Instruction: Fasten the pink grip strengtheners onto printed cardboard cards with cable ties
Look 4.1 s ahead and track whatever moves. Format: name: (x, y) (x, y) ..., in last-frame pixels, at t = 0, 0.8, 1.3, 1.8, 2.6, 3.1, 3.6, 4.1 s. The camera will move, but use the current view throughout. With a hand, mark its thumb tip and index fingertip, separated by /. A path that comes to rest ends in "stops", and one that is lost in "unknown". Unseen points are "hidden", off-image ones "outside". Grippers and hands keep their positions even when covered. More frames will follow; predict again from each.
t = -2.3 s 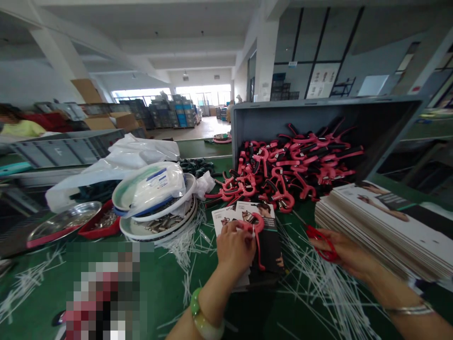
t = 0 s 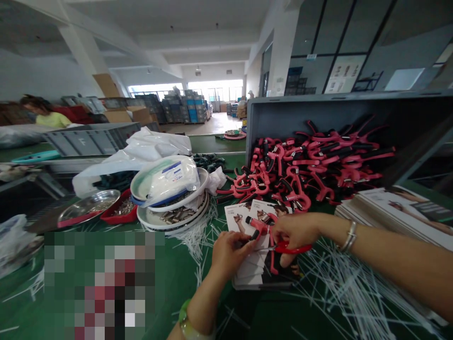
red scissors: (290, 247) (310, 249) (331, 234) (341, 239) stops
pink grip strengthener with printed backing card: (265, 241) (267, 239) (206, 256) (89, 289) stops
printed cardboard card: hidden hidden (256, 239) (256, 239) (258, 237) (263, 232) (261, 227) (261, 223)
white cable tie: hidden hidden hidden hidden (317, 216) (314, 205) (287, 244) (293, 259)
right hand: (286, 271)/(287, 250) (298, 263)/(300, 250) (328, 236)/(326, 238) (301, 232)/(301, 232) (313, 207)/(312, 212) (311, 208)/(311, 212) (282, 234)/(285, 237) (284, 248)/(289, 255)

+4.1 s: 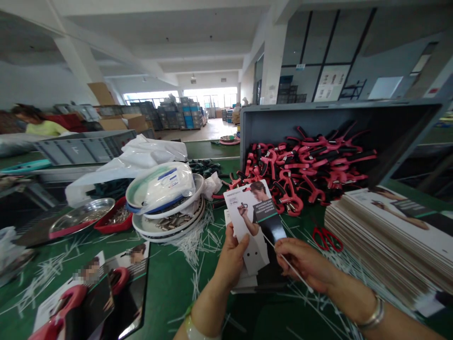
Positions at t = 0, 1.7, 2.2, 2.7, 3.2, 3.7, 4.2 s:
printed cardboard card: (255, 226) (239, 236) (233, 239) (258, 235) (255, 235) (244, 238) (248, 242)
white cable tie: (285, 259) (251, 223) (231, 225) (245, 228) (245, 229) (239, 231) hidden
left hand: (250, 233)/(242, 220) (239, 234)/(244, 233) (235, 235)/(239, 238) (247, 238)/(247, 239) (248, 240)/(248, 240) (242, 232)/(233, 220) (239, 245)/(232, 228)
right hand: (276, 249)/(281, 255) (256, 232)/(249, 239) (243, 230)/(240, 235) (268, 217)/(260, 213) (267, 238)/(256, 237) (299, 234)/(299, 236) (306, 241)/(304, 245)

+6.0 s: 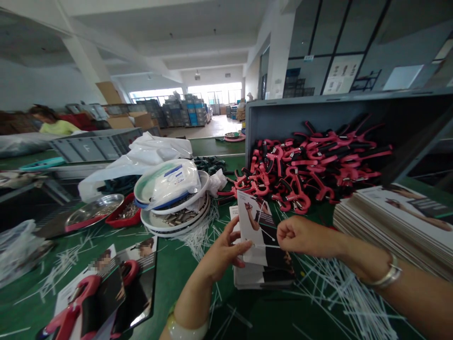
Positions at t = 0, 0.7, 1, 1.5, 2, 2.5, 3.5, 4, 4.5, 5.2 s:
printed cardboard card: (260, 232) (273, 231) (275, 234) (281, 241) (285, 239) (286, 231) (267, 235) (257, 233) (258, 237) (257, 240)
pink grip strengthener: hidden hidden hidden hidden hidden hidden hidden hidden (299, 183) (257, 220)
white cable tie: (270, 246) (263, 246) (265, 244) (270, 241) (275, 237) (285, 242) (255, 243) (245, 243) (265, 251) (265, 251)
left hand: (251, 242)/(239, 214) (258, 246)/(253, 225) (266, 255)/(258, 228) (265, 251)/(264, 241) (262, 228)/(267, 233) (288, 229)/(286, 237) (262, 251)/(263, 245) (235, 237)/(235, 243) (243, 247)/(241, 228) (246, 249)/(244, 231)
right hand: (283, 247)/(282, 248) (270, 254)/(275, 254) (270, 253)/(275, 256) (280, 275)/(276, 259) (291, 247)/(287, 233) (301, 241)/(298, 231) (266, 268)/(259, 260) (251, 258)/(250, 249) (294, 181)/(293, 179) (268, 227)/(263, 220)

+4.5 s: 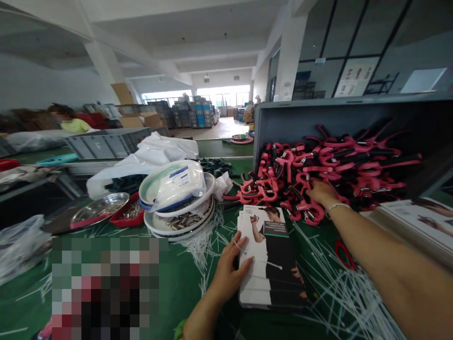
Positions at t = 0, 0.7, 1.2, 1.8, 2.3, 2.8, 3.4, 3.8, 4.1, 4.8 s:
pink grip strengthener: (311, 192) (267, 231) (265, 242) (267, 240) (268, 239) (268, 239) (267, 239) (267, 237) stops
left hand: (249, 259)/(247, 238) (253, 263)/(251, 241) (248, 256)/(245, 237) (270, 222)/(272, 224) (267, 231)/(272, 231) (264, 232)/(271, 232) (271, 228)/(270, 229) (264, 231)/(264, 228) (260, 239)/(260, 230) (264, 233)/(263, 232)
right hand: (306, 189)/(305, 187) (279, 240)/(274, 232) (293, 261)/(276, 255) (272, 247)/(267, 249) (269, 231)/(269, 240) (267, 232)/(271, 241) (271, 234)/(267, 230) (266, 228)/(263, 229) (269, 240)/(266, 243) (271, 248)/(269, 253)

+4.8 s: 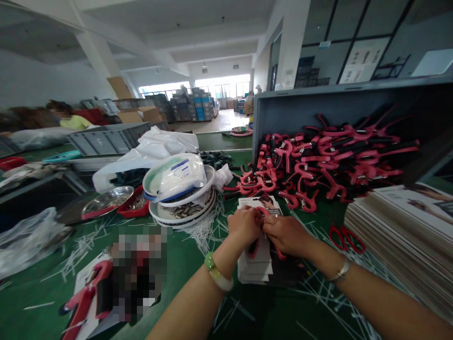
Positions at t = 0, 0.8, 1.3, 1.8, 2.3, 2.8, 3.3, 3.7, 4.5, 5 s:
white cable tie: hidden (279, 260) (264, 239) (256, 236) (256, 235) (256, 235) (256, 236) (257, 229) stops
left hand: (261, 219)/(261, 218) (272, 255)/(273, 247) (263, 242)/(260, 235) (248, 238)/(251, 238) (248, 238)/(254, 236) (249, 237)/(254, 236) (251, 239)/(253, 238) (248, 237)/(253, 235) (251, 236)/(256, 234) (253, 236)/(256, 232)
right hand: (268, 232)/(265, 236) (286, 244)/(280, 241) (267, 236)/(262, 240) (261, 234)/(261, 241) (260, 235)/(262, 242) (259, 235)/(262, 242) (257, 237)/(263, 241) (264, 230)/(261, 232) (263, 235)/(260, 231) (262, 236)/(257, 237)

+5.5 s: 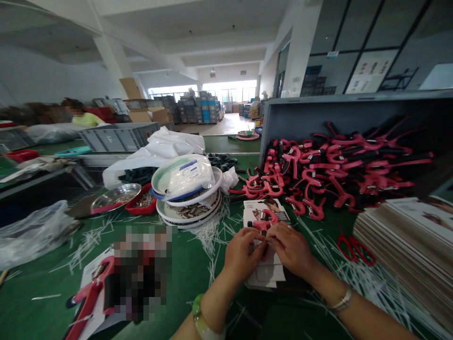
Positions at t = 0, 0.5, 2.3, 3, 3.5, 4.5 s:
red scissors: (355, 247) (355, 247) (352, 251) (314, 261) (312, 256) (297, 242)
pink grip strengthener: (269, 224) (270, 227) (279, 235) (278, 232) (278, 232) (272, 232)
left hand: (263, 243)/(265, 239) (260, 247)/(256, 241) (273, 247)/(272, 246) (275, 239)/(274, 246) (269, 235)/(270, 242) (263, 245)/(258, 242)
right hand: (271, 236)/(268, 243) (271, 240)/(269, 248) (346, 246)/(338, 241) (304, 248)/(305, 258) (298, 248)/(300, 256) (295, 261)/(285, 250)

